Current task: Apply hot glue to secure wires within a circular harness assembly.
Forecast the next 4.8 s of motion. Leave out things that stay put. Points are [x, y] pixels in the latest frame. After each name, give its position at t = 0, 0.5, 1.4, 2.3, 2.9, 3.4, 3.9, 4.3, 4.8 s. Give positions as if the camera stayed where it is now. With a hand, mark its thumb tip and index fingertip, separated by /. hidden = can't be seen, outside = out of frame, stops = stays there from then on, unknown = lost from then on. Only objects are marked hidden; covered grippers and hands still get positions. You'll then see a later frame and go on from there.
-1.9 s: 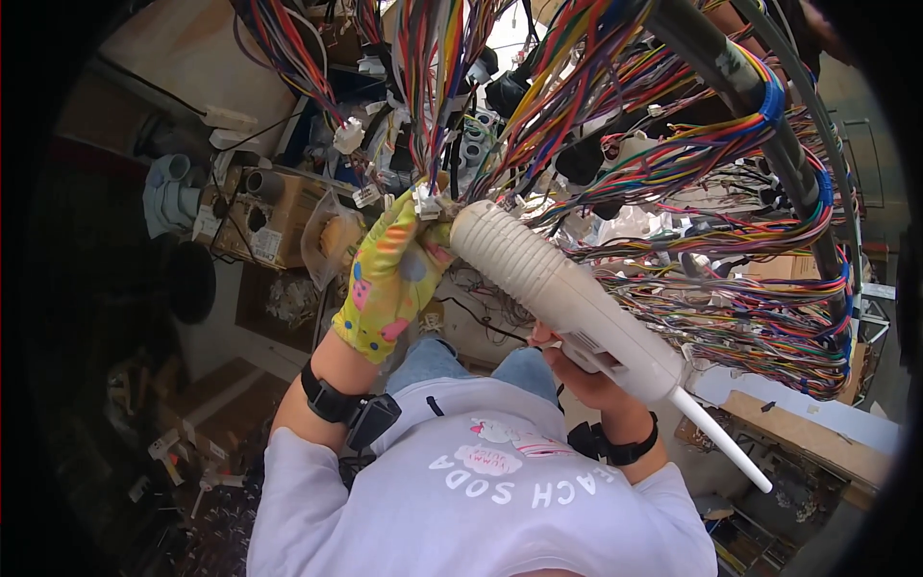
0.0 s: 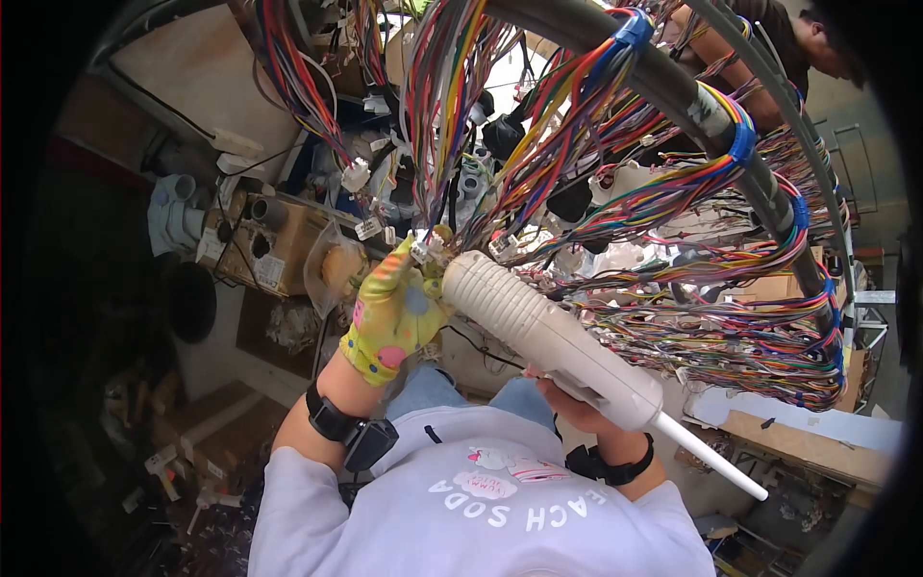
white hot glue gun: [555, 345] [560, 342] [560, 332] [577, 339] stops
multicolored wire harness with white connectors: [437, 123] [442, 118] [439, 117] [450, 104] stops
left hand: [398, 250]/[441, 230] [396, 249]/[443, 228] [399, 244]/[438, 227] [426, 242]/[437, 218] [431, 254]/[430, 225] stops
right hand: [554, 379]/[536, 343] [542, 386]/[538, 343] [562, 371]/[550, 335] [580, 388]/[564, 339] [554, 392]/[552, 350] [555, 395]/[551, 353] [580, 384]/[560, 342] [580, 385]/[559, 340] [564, 391]/[558, 343]

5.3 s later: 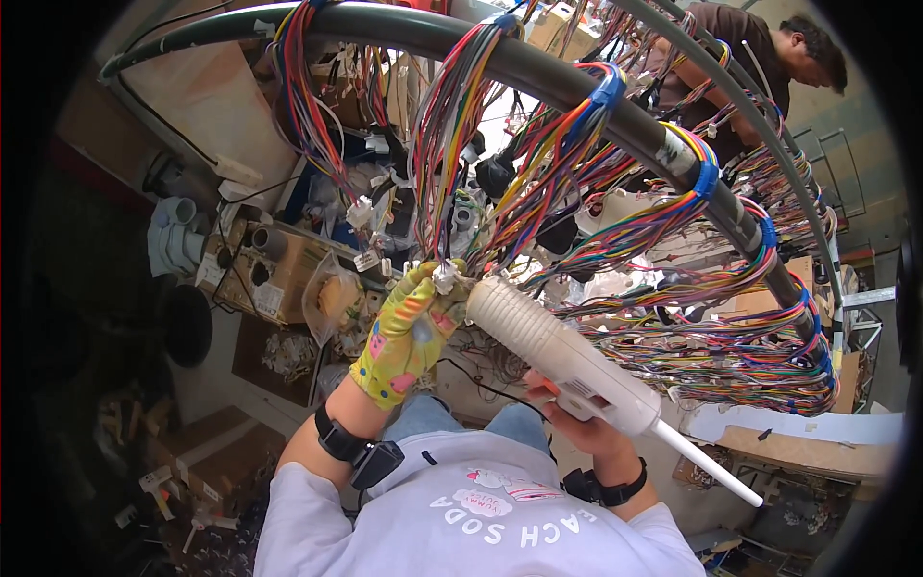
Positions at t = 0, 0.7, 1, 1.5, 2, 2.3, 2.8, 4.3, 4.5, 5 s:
white hot glue gun: [564, 359] [558, 362] [557, 361] [569, 362] [568, 357] [566, 359] [568, 354] [548, 360] [564, 335] [599, 367]
multicolored wire harness with white connectors: [444, 144] [446, 142] [446, 145] [447, 144] [447, 145] [446, 146] [445, 145] [418, 118] [417, 122] [415, 132]
left hand: [422, 287]/[433, 260] [430, 284]/[431, 263] [430, 284]/[429, 263] [423, 281]/[430, 262] [421, 280]/[435, 262] [421, 279]/[437, 262] [425, 279]/[440, 264] [434, 280]/[439, 243] [598, 245]/[618, 209] [746, 338]/[760, 332]
right hand: [548, 409]/[544, 371] [570, 395]/[546, 362] [559, 398]/[543, 363] [557, 411]/[550, 365] [552, 409]/[551, 363] [552, 408]/[552, 362] [551, 406]/[550, 358] [548, 410]/[542, 382] [559, 394]/[563, 353] [585, 388]/[592, 360]

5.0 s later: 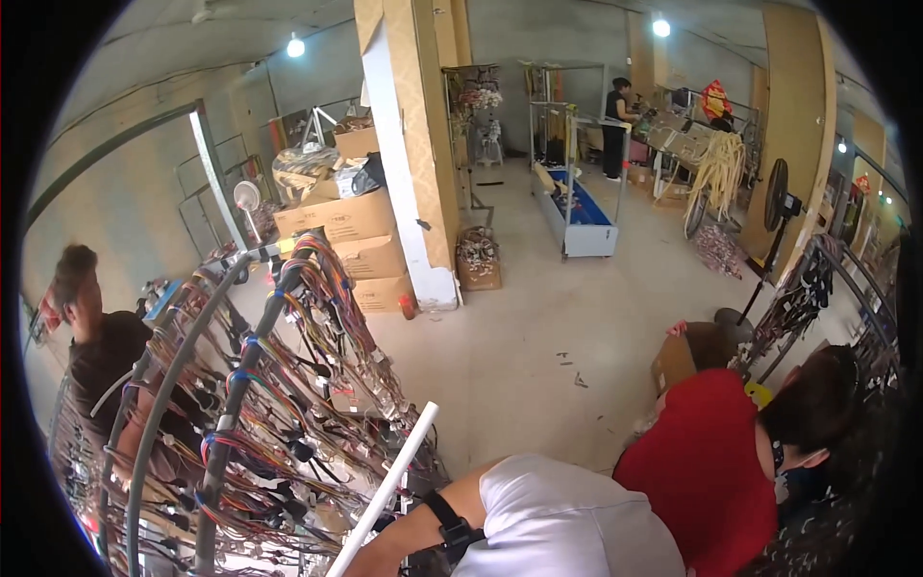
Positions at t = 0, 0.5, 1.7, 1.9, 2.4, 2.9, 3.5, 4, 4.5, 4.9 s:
white hot glue gun: outside outside [375, 548] [369, 575] outside outside outside outside stops
left hand: [269, 484]/[262, 459] outside outside outside outside stops
right hand: outside outside [386, 543]/[377, 556] [383, 569]/outside outside [418, 576]/outside outside outside outside outside

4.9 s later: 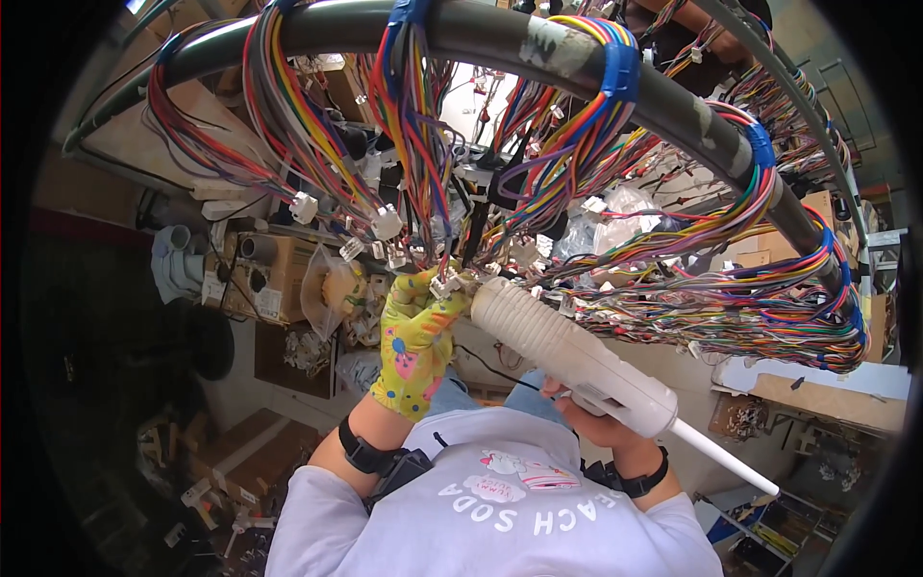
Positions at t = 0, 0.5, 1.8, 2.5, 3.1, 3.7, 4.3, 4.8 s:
multicolored wire harness with white connectors: [418, 141] [420, 142] [429, 141] [431, 140] [431, 140] [432, 139] [439, 142] [430, 138]
left hand: [452, 301]/[431, 272] [448, 304]/[428, 275] [438, 306]/[426, 272] [437, 305]/[426, 272] [439, 304]/[425, 271] [436, 308]/[427, 275] [437, 311]/[428, 277] [419, 287]/[448, 264]
right hand: [575, 394]/[556, 368] [578, 393]/[555, 367] [565, 399]/[559, 373] [568, 405]/[561, 372] [574, 392]/[554, 369] [572, 402]/[562, 369] [562, 409]/[552, 379] [571, 412]/[564, 362]

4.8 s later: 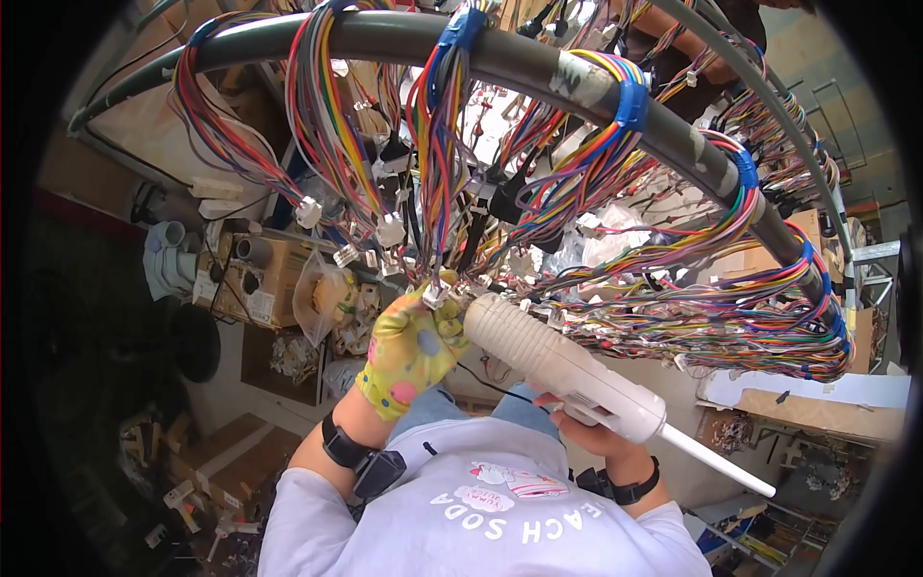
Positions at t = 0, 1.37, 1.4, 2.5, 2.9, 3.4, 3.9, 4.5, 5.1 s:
left hand: [421, 294]/[449, 273] [413, 294]/[453, 281] [413, 295]/[453, 281] [418, 299]/[457, 281] [420, 300]/[453, 280] [431, 312]/[439, 272] [423, 288]/[434, 268] [428, 298]/[427, 268] [428, 297]/[422, 266]
right hand: [564, 418]/[557, 369] [551, 419]/[550, 372] [551, 418]/[549, 373] [564, 401]/[550, 371] [581, 387]/[556, 367] [566, 420]/[561, 380] [570, 425]/[568, 374] [604, 401]/[560, 368] [579, 405]/[558, 372]

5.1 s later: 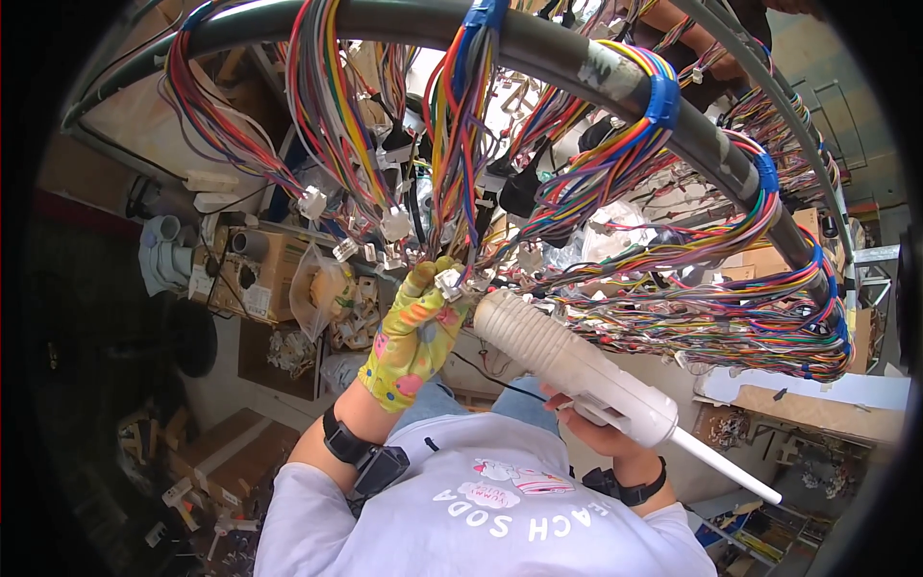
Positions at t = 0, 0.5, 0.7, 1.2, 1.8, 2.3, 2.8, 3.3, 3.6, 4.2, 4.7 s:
multicolored wire harness with white connectors: [457, 138] [458, 138] [459, 138] [461, 139] [465, 140] [462, 140] [447, 142] [443, 140] [442, 144] [441, 146] [427, 144]
left hand: [432, 294]/[425, 261] [430, 292]/[425, 259] [431, 295]/[424, 258] [433, 292]/[426, 258] [436, 296]/[428, 262] [435, 297]/[432, 267] [426, 289]/[452, 268] [427, 292]/[456, 268] [423, 291]/[453, 270] [427, 295]/[446, 268] [427, 272]/[454, 267]
right hand: [586, 404]/[564, 371] [565, 415]/[560, 372] [568, 412]/[563, 369] [574, 407]/[564, 371] [581, 406]/[565, 372] [571, 411]/[565, 371] [574, 427]/[574, 377] [586, 419]/[575, 376] [572, 423]/[572, 374] [571, 416]/[569, 381] [576, 425]/[575, 389]

